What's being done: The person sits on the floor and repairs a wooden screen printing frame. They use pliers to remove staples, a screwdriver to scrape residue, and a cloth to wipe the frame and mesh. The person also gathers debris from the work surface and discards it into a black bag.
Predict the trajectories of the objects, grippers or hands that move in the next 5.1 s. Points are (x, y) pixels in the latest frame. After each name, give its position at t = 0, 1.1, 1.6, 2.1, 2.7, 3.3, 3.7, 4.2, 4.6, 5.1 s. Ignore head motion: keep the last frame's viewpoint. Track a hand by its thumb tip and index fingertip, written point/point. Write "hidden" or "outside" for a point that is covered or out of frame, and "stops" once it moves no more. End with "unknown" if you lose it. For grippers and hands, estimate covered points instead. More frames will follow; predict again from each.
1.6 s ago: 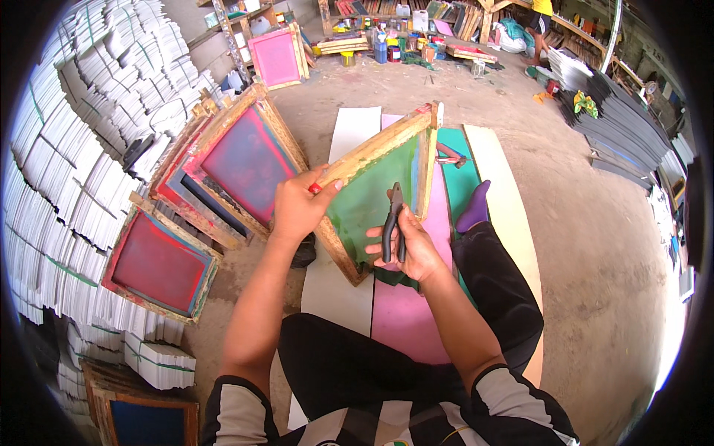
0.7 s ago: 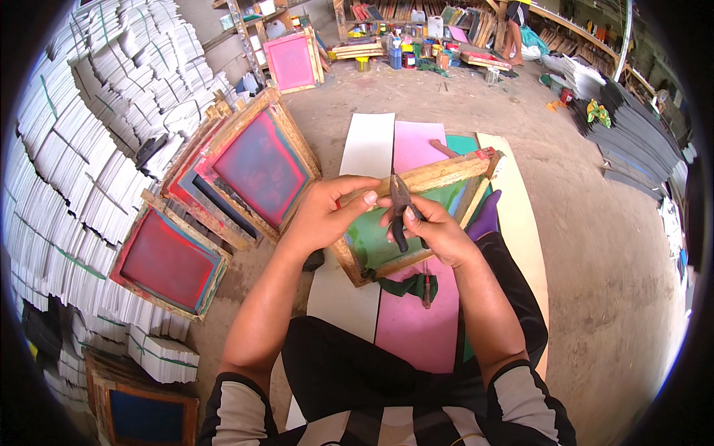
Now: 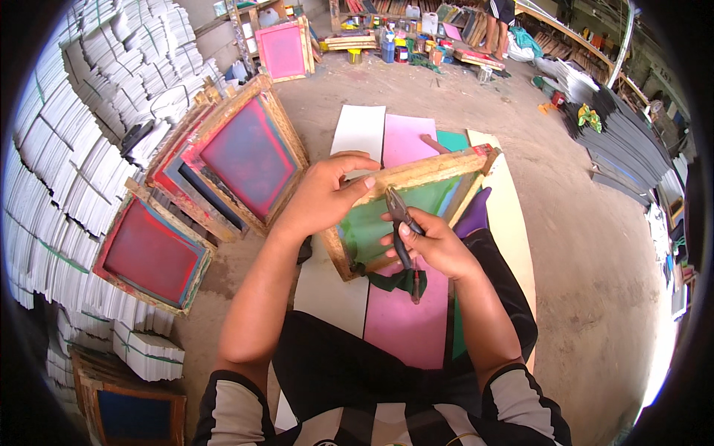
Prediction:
wooden screen printing frame with green mesh: (402, 210) (403, 220) (398, 218) (401, 204) (396, 202) (386, 198) (379, 201) (372, 196) (377, 197) (386, 203)
black-handled pliers: (402, 223) (428, 223) (417, 218) (399, 206) (393, 196) (400, 236) (307, 267) (309, 269) (311, 274) (347, 292)
left hand: (374, 182)/(377, 168) (384, 194)/(391, 176) (382, 192)/(388, 177) (371, 183)/(378, 168) (367, 172)/(372, 158) (359, 158)/(363, 146) (361, 157)/(370, 145) (360, 155)/(366, 145) (354, 158)/(359, 147) (351, 176)/(353, 151)
right hand: (399, 226)/(388, 219) (423, 234)/(426, 234) (403, 232)/(404, 230) (384, 214)/(385, 212) (383, 201)/(387, 198) (385, 245)/(389, 242) (298, 260)/(302, 265) (295, 260)/(297, 269) (298, 265)/(302, 277) (344, 300)/(353, 294)

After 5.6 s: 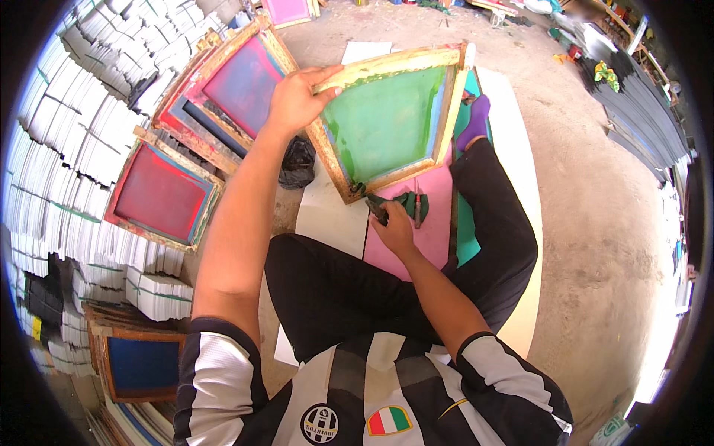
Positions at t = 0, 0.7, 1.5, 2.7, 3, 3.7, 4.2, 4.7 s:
black-handled pliers: (378, 211) (354, 156) (314, 106) (305, 94) (324, 103) (402, 242) stops
dark green cloth: (408, 205) (408, 205) (408, 205) (408, 205) (408, 205) (408, 205) (392, 198) (403, 229)
left hand: (337, 91)/(339, 69) (323, 98)/(331, 90) (316, 99)/(321, 96) (290, 162)/(283, 162) (287, 102)/(300, 89) (285, 80)/(300, 76) (288, 86)/(296, 79) (283, 85)/(294, 81)
right hand: (372, 220)/(382, 209) (350, 171)/(351, 160) (330, 130)/(335, 120) (324, 120)/(333, 82) (334, 129)/(347, 91) (392, 226)/(402, 213) (406, 205)/(404, 199) (412, 227)/(416, 217)

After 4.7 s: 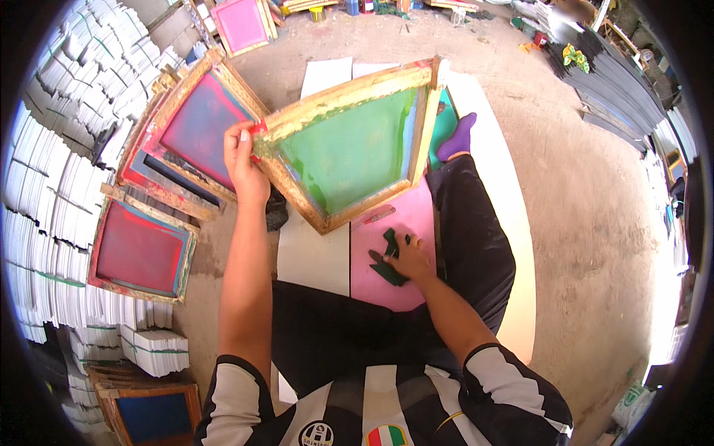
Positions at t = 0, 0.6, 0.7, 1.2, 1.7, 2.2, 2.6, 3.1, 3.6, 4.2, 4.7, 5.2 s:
dark green cloth: (388, 259) (396, 249) (396, 248) (400, 228) (407, 224) (421, 178) (426, 81) (334, 102) (274, 156) (260, 171) (260, 181) (277, 179)
left hand: (238, 131)/(251, 124) (245, 124)/(255, 125) (245, 123)/(255, 123) (245, 126)/(252, 126) (245, 127)/(253, 127) (246, 130)/(253, 131) (244, 133)/(251, 134) (249, 132)/(255, 132) (249, 132)/(260, 131) (251, 135)/(268, 131) (248, 135)/(268, 129) (241, 127)/(262, 122)
right hand: (397, 250)/(400, 239) (399, 255)/(403, 241) (398, 244)/(403, 234) (402, 236)/(408, 236) (408, 238)/(412, 230) (424, 185)/(425, 175) (402, 96)/(416, 81) (351, 131)/(352, 104) (293, 170)/(280, 145) (277, 173)/(265, 158) (284, 179)/(269, 165) (301, 191)/(289, 179)

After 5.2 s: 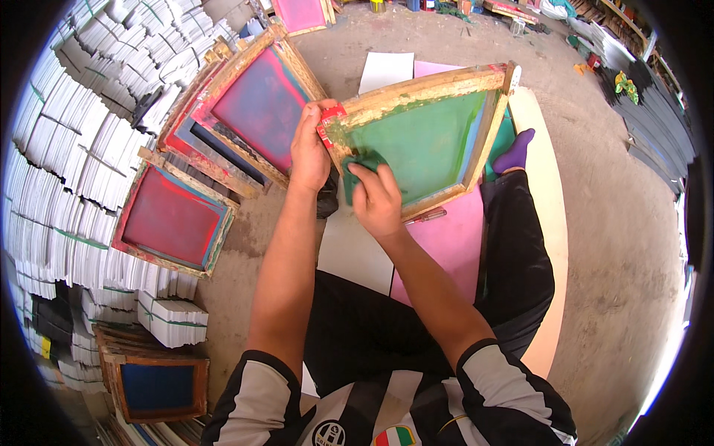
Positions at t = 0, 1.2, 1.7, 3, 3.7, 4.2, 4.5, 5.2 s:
dark green cloth: (360, 169) (367, 213) (366, 220) (372, 231) (340, 201) (341, 196) (361, 211) (356, 202)
right hand: (364, 183)/(355, 169) (372, 214)/(378, 205) (376, 211)/(376, 211) (375, 223)/(380, 220) (350, 181)/(354, 174) (346, 161)/(348, 153) (365, 201)/(366, 195) (364, 195)/(363, 188)

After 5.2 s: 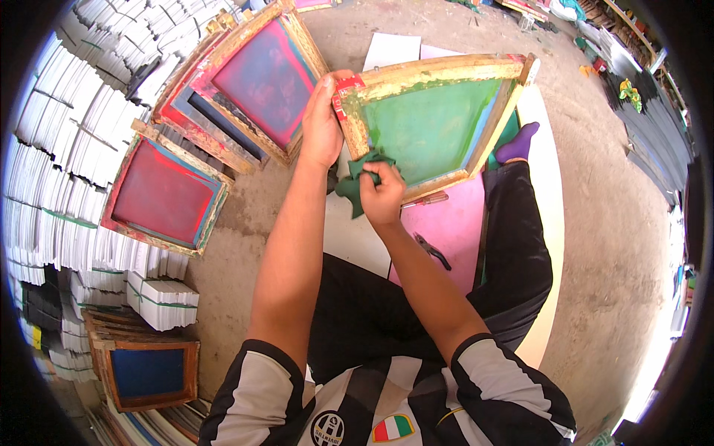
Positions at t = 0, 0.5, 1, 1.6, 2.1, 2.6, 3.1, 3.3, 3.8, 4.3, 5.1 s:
dark green cloth: (359, 181) (367, 194) (368, 217) (371, 224) (375, 216) (371, 196) (366, 214) (364, 219) (358, 204) (373, 170) (363, 181)
right hand: (368, 175)/(367, 167) (368, 191)/(370, 185) (375, 205)/(375, 201) (378, 209)/(380, 204) (378, 209)/(381, 205) (375, 189)/(391, 179) (368, 211)/(377, 206) (377, 207)/(377, 209) (369, 195)/(369, 192) (373, 189)/(376, 182) (371, 175)/(376, 171)

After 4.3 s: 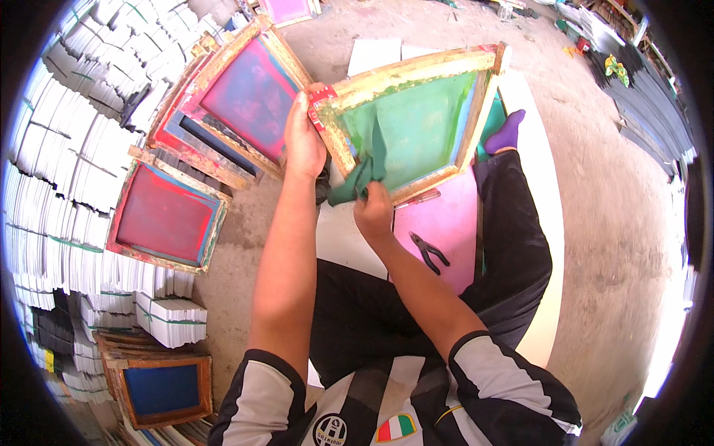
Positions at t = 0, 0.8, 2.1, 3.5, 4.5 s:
wooden screen printing frame with green mesh: (406, 125) (409, 123) (404, 123) (427, 109) (430, 112)
dark green cloth: (360, 175) (352, 186) (359, 210) (388, 119) (372, 136)
left hand: (298, 92)/(320, 86) (297, 95)/(319, 88) (289, 93)/(311, 85) (343, 96)/(334, 93) (333, 104)/(329, 96)
right hand: (363, 193)/(365, 186) (359, 180)/(364, 175) (369, 214)/(365, 207) (385, 132)/(379, 114) (366, 156)/(358, 131)

